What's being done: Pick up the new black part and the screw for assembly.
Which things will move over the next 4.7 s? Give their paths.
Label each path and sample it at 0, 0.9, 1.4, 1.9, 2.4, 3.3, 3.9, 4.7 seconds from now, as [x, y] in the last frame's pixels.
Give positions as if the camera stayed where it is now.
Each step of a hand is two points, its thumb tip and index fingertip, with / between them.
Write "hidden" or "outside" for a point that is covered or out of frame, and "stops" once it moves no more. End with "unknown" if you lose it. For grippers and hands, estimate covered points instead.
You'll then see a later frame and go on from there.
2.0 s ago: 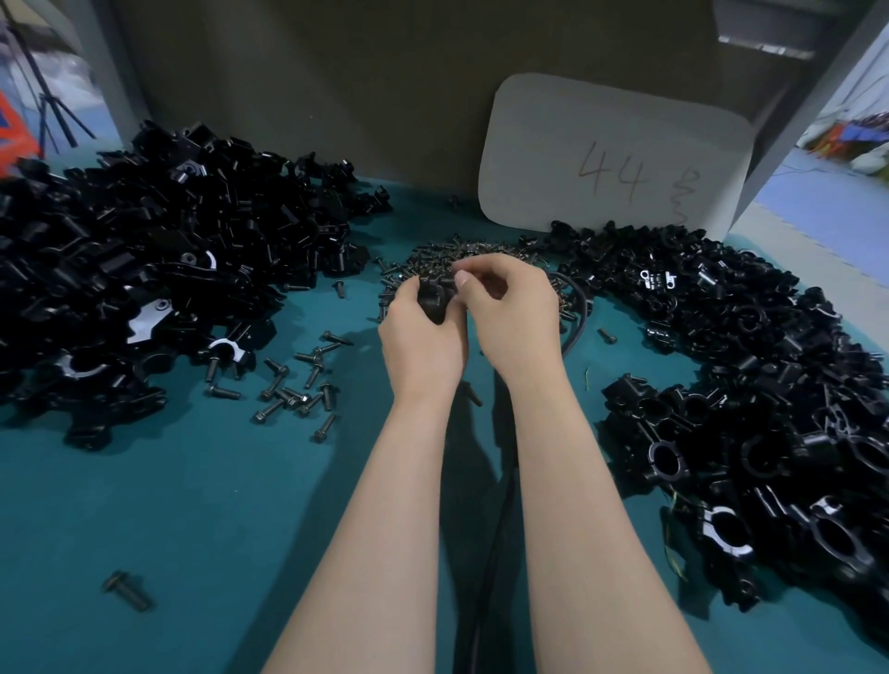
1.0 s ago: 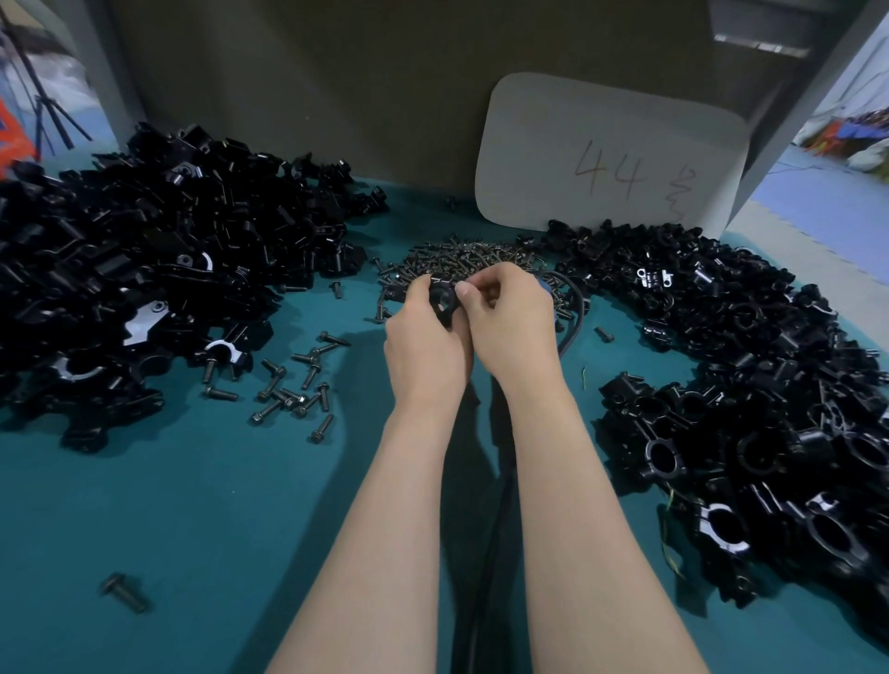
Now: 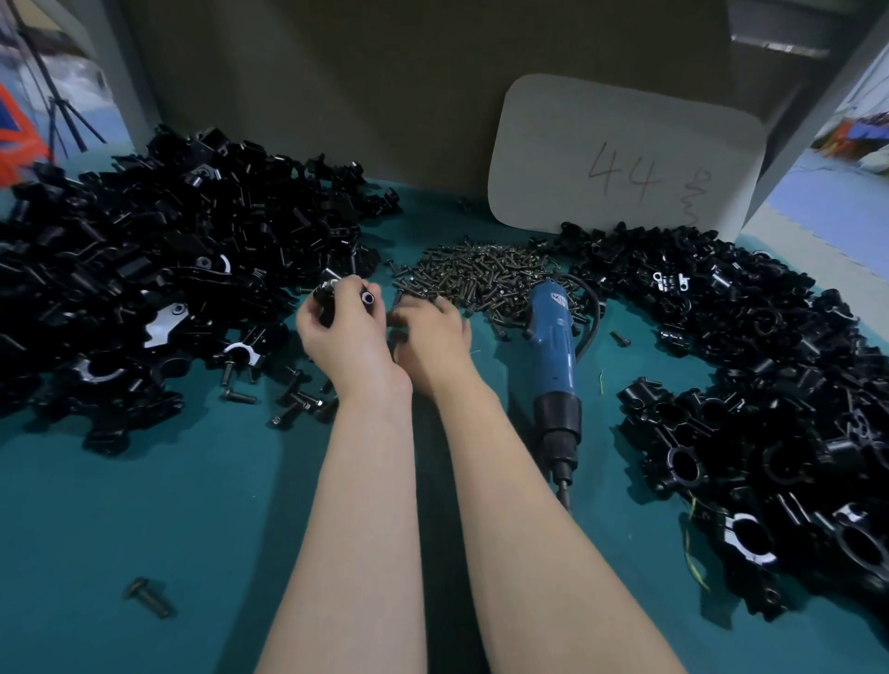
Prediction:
black metal clamp: [342, 295] [427, 291] [429, 294] [428, 294] [429, 299] [421, 288] [432, 288] [432, 288]
left hand: [359, 279]/[341, 282] [440, 278]/[444, 281] [453, 283]/[453, 284] [451, 283]/[452, 289] [437, 283]/[439, 290] [437, 273]/[441, 283] [456, 273]/[457, 282] [458, 273]/[458, 275]
right hand: [401, 333]/[377, 320] [470, 286]/[466, 286] [470, 303]/[467, 301] [480, 301]/[470, 298] [468, 289]/[463, 281] [470, 288]/[468, 285] [470, 281]/[470, 303] [471, 276]/[467, 332]

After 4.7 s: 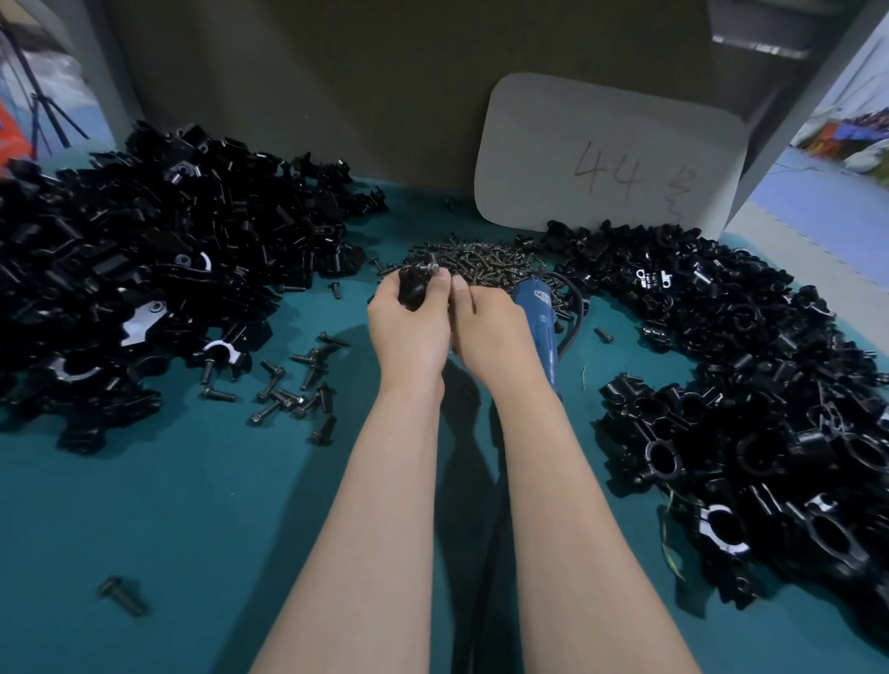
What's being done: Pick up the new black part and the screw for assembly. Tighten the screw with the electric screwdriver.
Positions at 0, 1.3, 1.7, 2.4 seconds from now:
left hand: [440, 270]/[440, 272] [437, 277]/[438, 282] [429, 276]/[432, 283] [418, 280]/[423, 291]
right hand: [452, 273]/[449, 328] [445, 279]/[453, 308] [474, 264]/[462, 309] [500, 265]/[534, 277]

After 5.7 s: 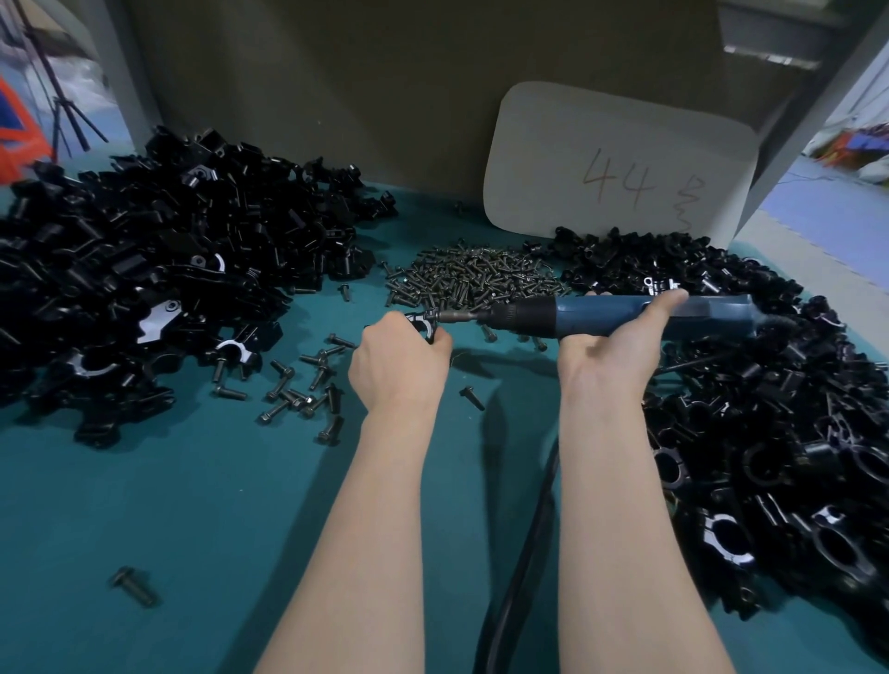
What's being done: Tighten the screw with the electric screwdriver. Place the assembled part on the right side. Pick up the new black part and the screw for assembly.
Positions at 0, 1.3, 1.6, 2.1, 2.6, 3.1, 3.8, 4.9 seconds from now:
black metal clamp: [420, 325] [421, 324] [416, 320] [421, 316] [380, 306] [416, 305] [437, 306] [436, 304]
blue electric screwdriver: [618, 315] [619, 298] [615, 298] [619, 299] [620, 307] [518, 366] [509, 380] [509, 380]
left hand: [436, 325]/[416, 342] [436, 320]/[418, 339] [432, 317]/[414, 333] [436, 315]/[419, 334] [399, 286]/[393, 304] [440, 297]/[419, 284] [449, 308]/[429, 296] [458, 291]/[419, 289]
right hand: [665, 284]/[620, 293] [671, 271]/[634, 274] [672, 267]/[627, 271] [673, 274]/[619, 279] [611, 280]/[620, 288] [503, 323]/[547, 295] [456, 295]/[459, 294] [461, 273]/[456, 294]

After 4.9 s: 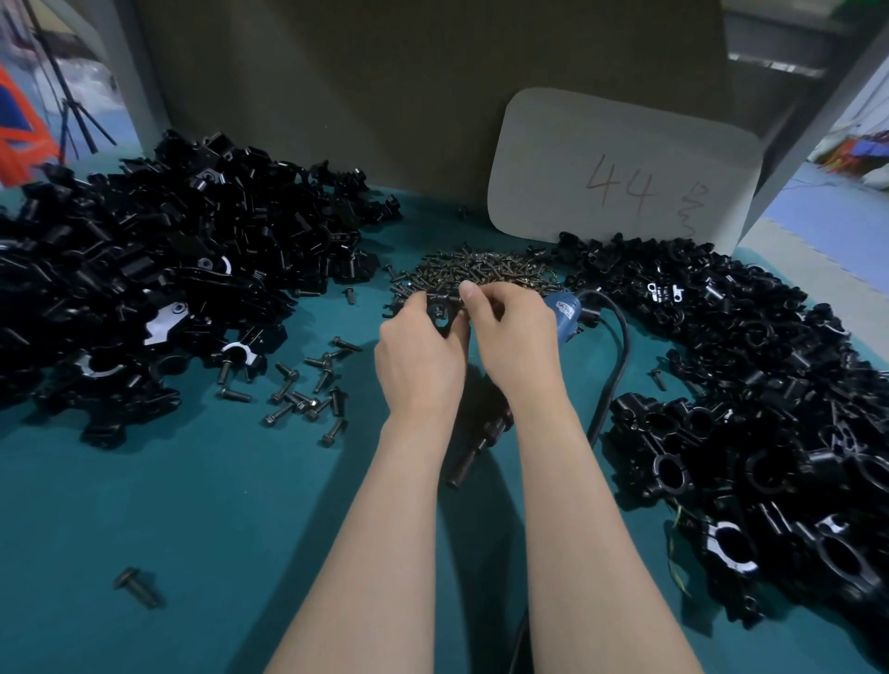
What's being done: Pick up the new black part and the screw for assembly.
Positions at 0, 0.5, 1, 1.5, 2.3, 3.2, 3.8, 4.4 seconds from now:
black metal clamp: [440, 308] [448, 307] [451, 310] [450, 312] [444, 317] [451, 314] [421, 302] [410, 301]
left hand: [462, 296]/[423, 293] [468, 299]/[434, 298] [469, 302]/[435, 301] [466, 306]/[438, 312] [465, 315]/[441, 328] [469, 309]/[447, 318] [443, 292]/[438, 298] [432, 286]/[429, 291]
right hand: [466, 278]/[461, 299] [471, 274]/[474, 303] [471, 279]/[471, 298] [470, 281]/[467, 302] [469, 302]/[468, 303] [474, 292]/[476, 304] [463, 301]/[457, 301] [451, 295]/[448, 328]

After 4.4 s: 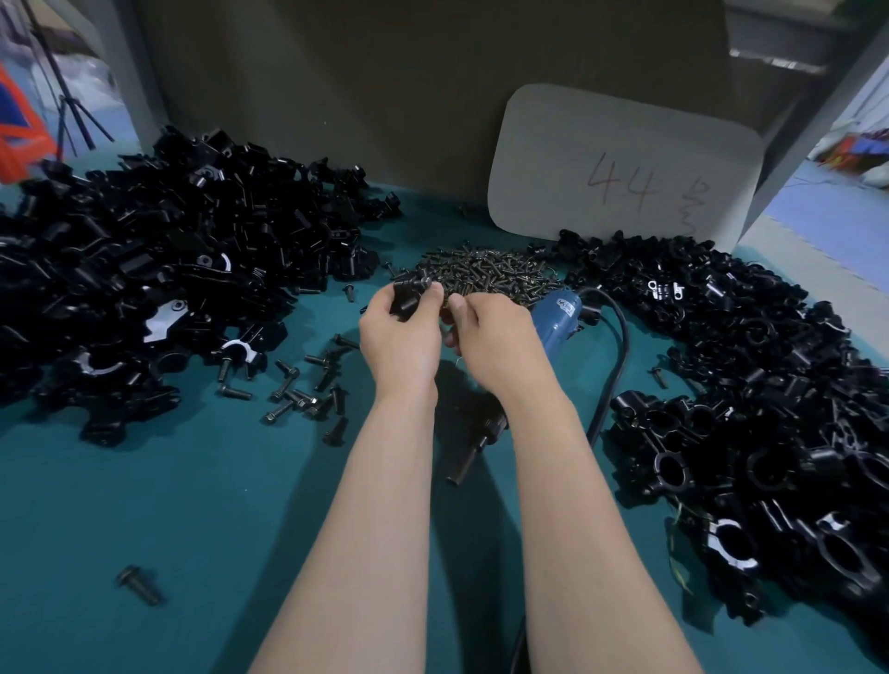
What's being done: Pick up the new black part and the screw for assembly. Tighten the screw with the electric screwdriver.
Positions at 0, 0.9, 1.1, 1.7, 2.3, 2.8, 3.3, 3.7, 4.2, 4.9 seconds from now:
black metal clamp: [411, 299] [423, 308] [414, 305] [407, 298] [408, 298] [416, 299] [417, 312] [394, 312] [423, 324] [426, 325]
blue electric screwdriver: [521, 370] [521, 370] [521, 370] [521, 370] [521, 370] [521, 370] [539, 356] [583, 290] [609, 324] [616, 317]
left hand: [433, 283]/[430, 288] [432, 291]/[429, 299] [433, 296]/[432, 301] [431, 288]/[425, 290] [430, 289]/[428, 290] [436, 294]/[435, 294] [418, 287]/[428, 303] [409, 300]/[403, 312] [437, 320]/[423, 331] [442, 325]/[425, 345]
right hand: [452, 292]/[449, 326] [449, 307]/[434, 295] [443, 303]/[441, 307] [454, 305]/[443, 306] [457, 310]/[441, 302] [466, 283]/[462, 326] [526, 323]/[565, 324] [580, 260]/[587, 267] [676, 278]/[642, 302] unknown

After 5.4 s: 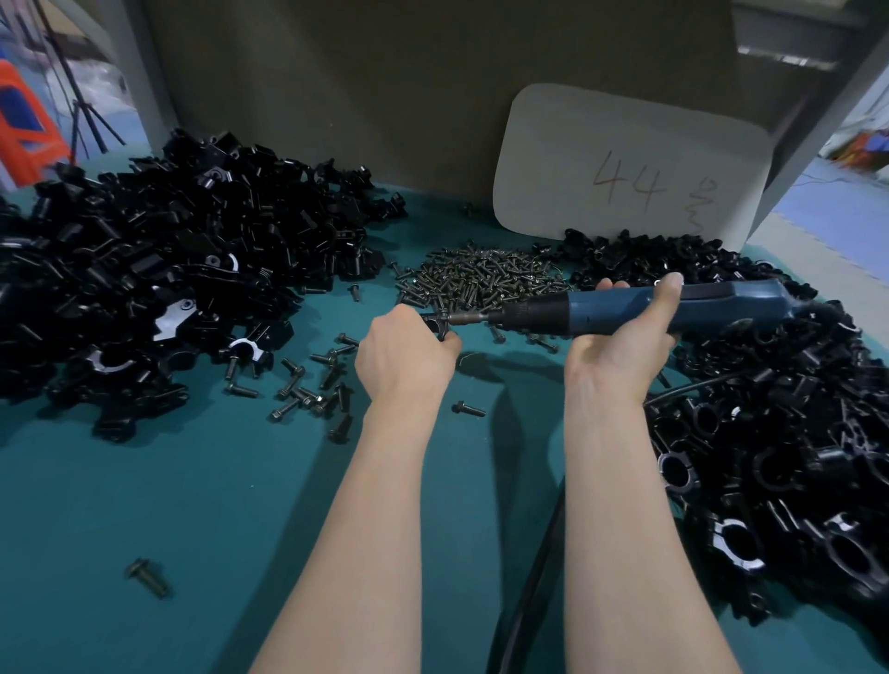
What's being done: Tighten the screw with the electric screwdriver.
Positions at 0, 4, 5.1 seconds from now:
right hand: [664, 278]/[655, 294] [677, 278]/[654, 286] [687, 280]/[654, 282]

